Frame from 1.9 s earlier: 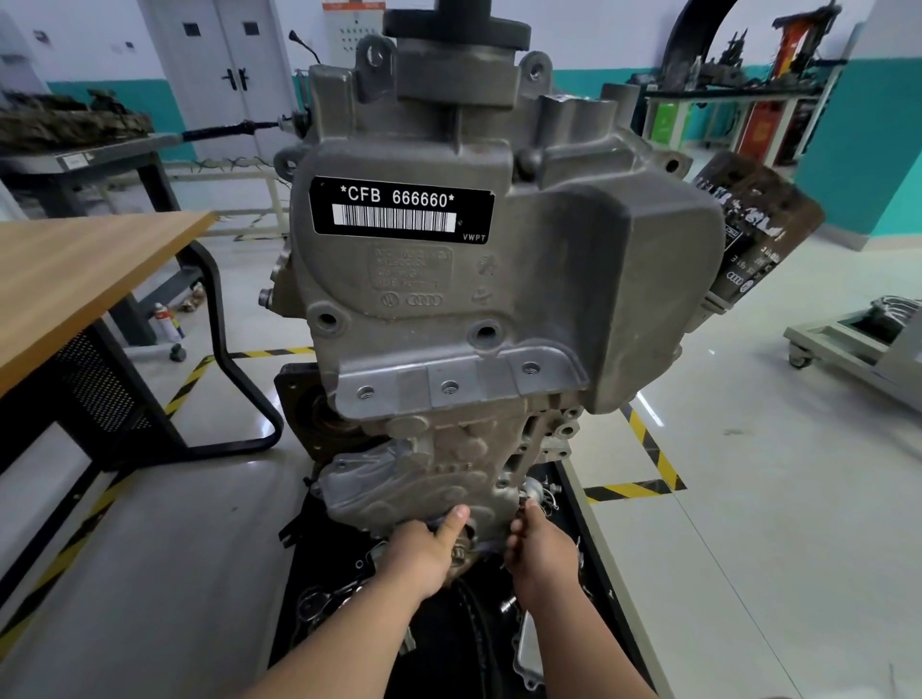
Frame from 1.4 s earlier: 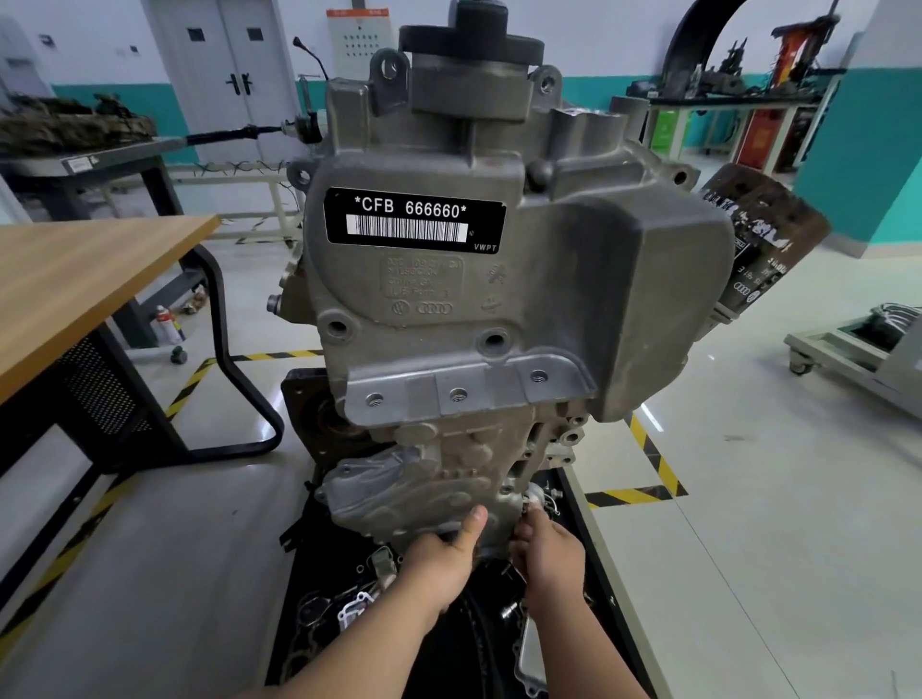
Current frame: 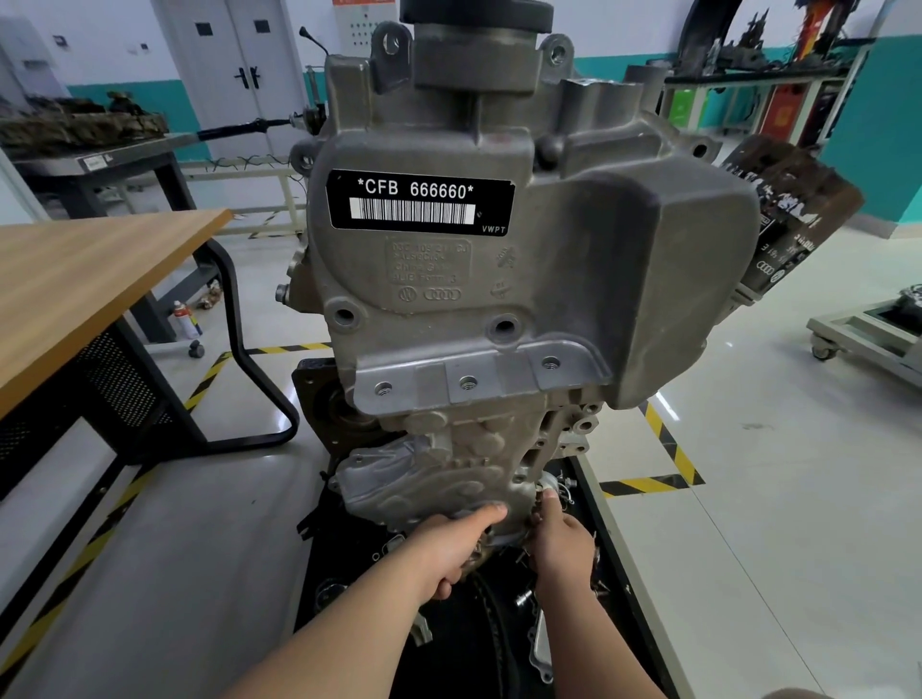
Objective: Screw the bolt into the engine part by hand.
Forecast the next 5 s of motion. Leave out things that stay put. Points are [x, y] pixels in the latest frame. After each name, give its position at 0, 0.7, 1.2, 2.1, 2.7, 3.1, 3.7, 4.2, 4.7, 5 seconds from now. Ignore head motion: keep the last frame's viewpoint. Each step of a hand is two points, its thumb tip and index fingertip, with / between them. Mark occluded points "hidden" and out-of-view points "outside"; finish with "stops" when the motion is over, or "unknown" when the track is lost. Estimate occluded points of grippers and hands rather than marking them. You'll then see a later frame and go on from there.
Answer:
left hand: [507, 506]/[489, 532] [507, 504]/[490, 532] [499, 510]/[472, 533] [503, 509]/[478, 526] [500, 509]/[476, 537] [502, 511]/[478, 537] [505, 513]/[483, 539] [506, 514]/[481, 541] [500, 491]/[478, 543] [489, 487]/[480, 533]

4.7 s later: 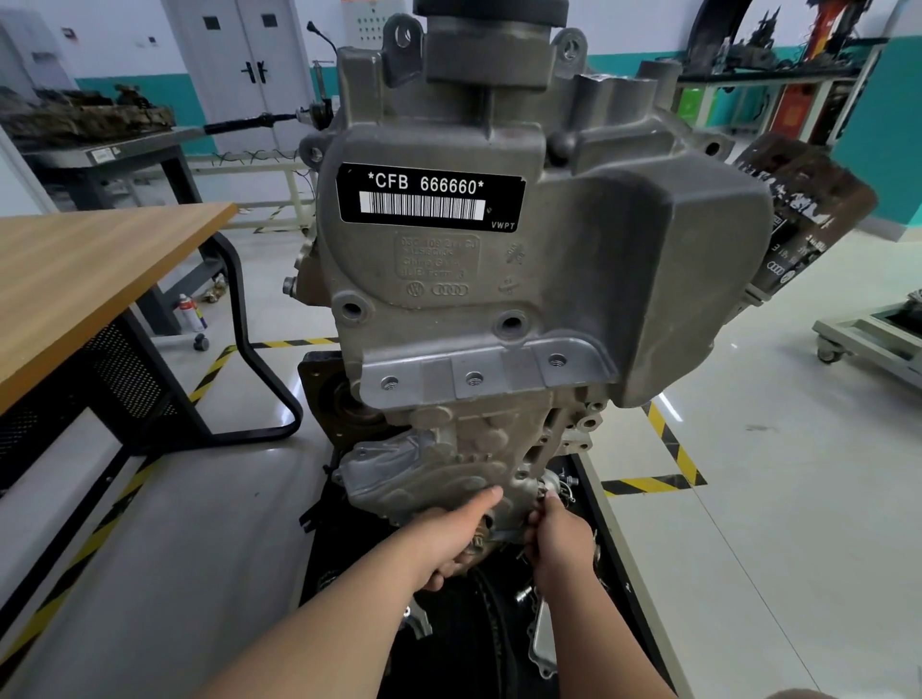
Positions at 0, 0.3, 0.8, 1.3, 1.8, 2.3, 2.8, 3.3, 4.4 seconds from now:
small metal bolt: [543, 491] hidden hidden hidden hidden hidden hidden hidden [598, 523]
left hand: [502, 486]/[479, 538] [491, 483]/[482, 528] [553, 512]/[504, 545] [609, 382]/[584, 415] [567, 321]/[610, 398] [588, 360]/[615, 423] [588, 344]/[603, 403] [580, 340]/[601, 400] [562, 485]/[620, 523]
right hand: [547, 491]/[531, 510] [539, 489]/[531, 511] [532, 493]/[535, 506] [542, 505]/[540, 513] [529, 499]/[525, 509] [534, 499]/[523, 514] [552, 510]/[541, 513] [538, 494]/[533, 529] [593, 536]/[596, 540]

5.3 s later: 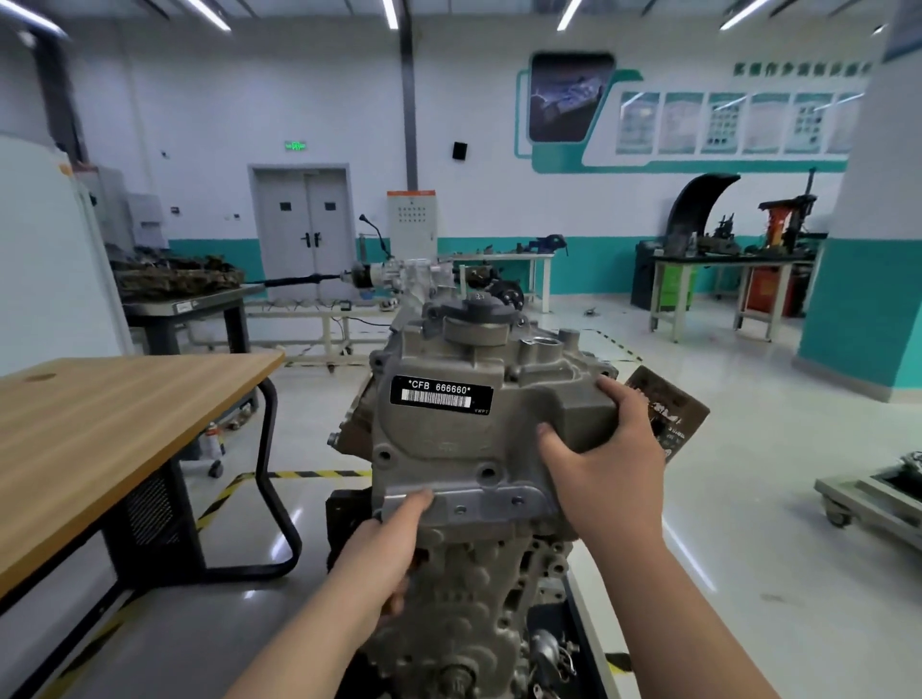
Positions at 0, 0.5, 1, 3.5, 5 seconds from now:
right hand: [537, 424]/[590, 373] [535, 420]/[582, 369] [543, 415]/[589, 370] [538, 411]/[573, 374] outside

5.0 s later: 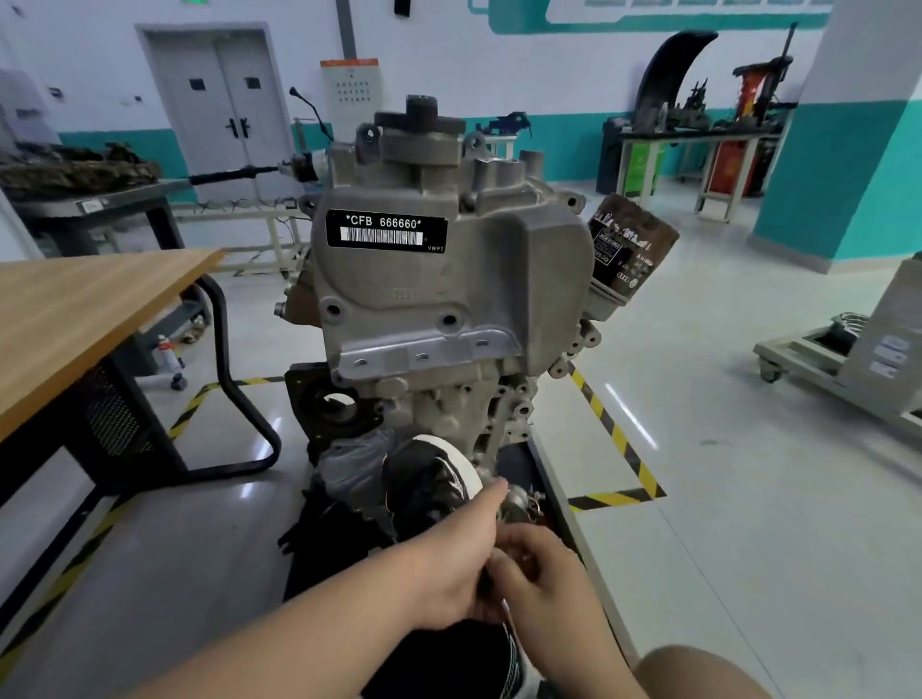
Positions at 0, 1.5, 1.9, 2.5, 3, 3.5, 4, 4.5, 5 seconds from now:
left hand: [506, 480]/[547, 537] [501, 515]/[484, 523] stops
right hand: [481, 562]/[472, 558] [494, 490]/[496, 506] [489, 498]/[492, 503] [491, 492]/[499, 510] stops

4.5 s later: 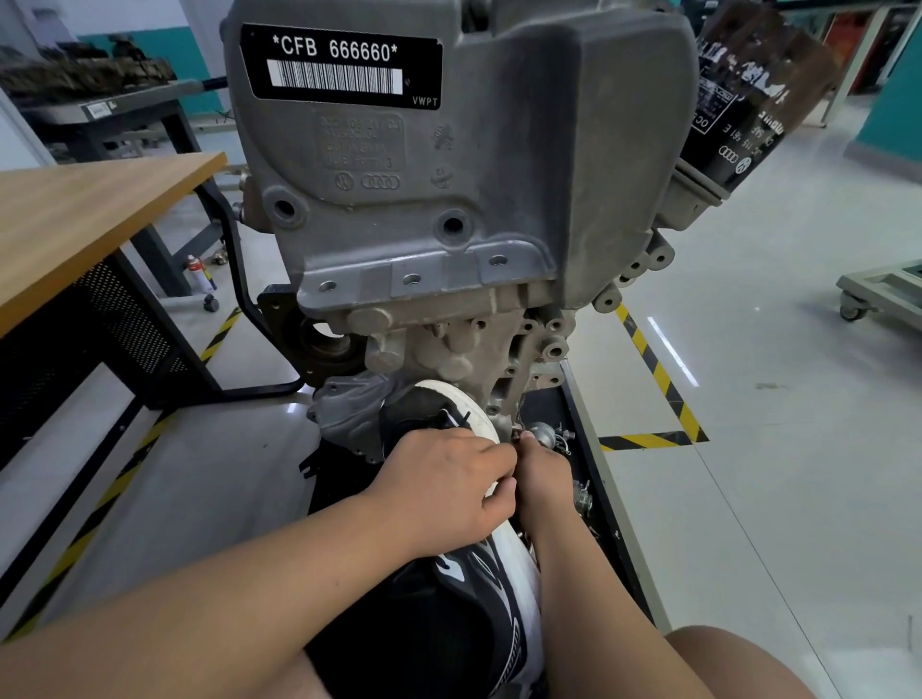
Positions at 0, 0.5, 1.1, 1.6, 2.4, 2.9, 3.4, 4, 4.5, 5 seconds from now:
small metal bolt: hidden hidden hidden hidden [323, 403] [328, 400] [341, 391] [342, 388] hidden hidden
left hand: [515, 476]/[492, 486] [512, 478]/[492, 487] [490, 446]/[491, 455] [323, 435]/[350, 406] [331, 398]/[325, 382] [292, 425]/[290, 431] [317, 434]/[318, 441] [313, 432]/[319, 437] [325, 404]/[334, 400] [344, 388]/[350, 404]
right hand: [523, 437]/[512, 457] [515, 436]/[512, 460] [519, 433]/[505, 457] [555, 414]/[538, 431] [312, 405]/[318, 412] [332, 403]/[325, 426] [335, 391]/[342, 392] [336, 384]/[333, 405] [343, 382]/[343, 407] [341, 421]/[309, 427]

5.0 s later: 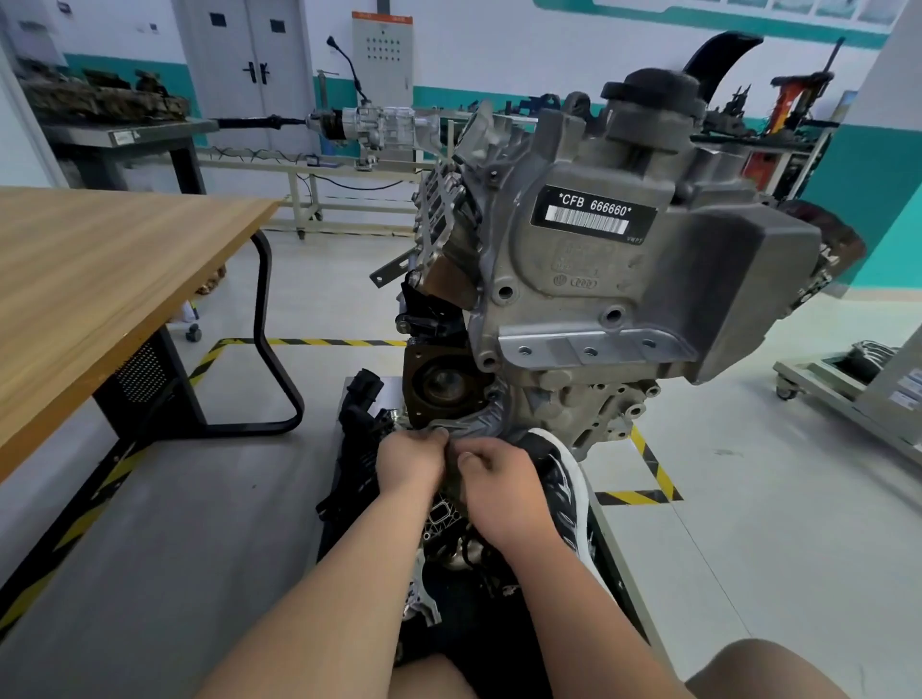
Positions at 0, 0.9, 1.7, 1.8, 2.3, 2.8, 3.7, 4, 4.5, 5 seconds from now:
left hand: [443, 430]/[445, 445] [433, 427]/[437, 440] [439, 434]/[440, 439] [432, 438]/[431, 436] [351, 500]/[344, 503] [384, 526]/[369, 519] [367, 559]/[345, 564] [363, 567]/[340, 575] [365, 573]/[344, 580] [362, 575]/[343, 583]
right hand: [465, 458]/[444, 461] [614, 478]/[597, 478] [513, 450]/[504, 451] [488, 431]/[482, 432] [450, 436]/[439, 438] [444, 440]/[439, 448] [438, 427]/[448, 442] stops

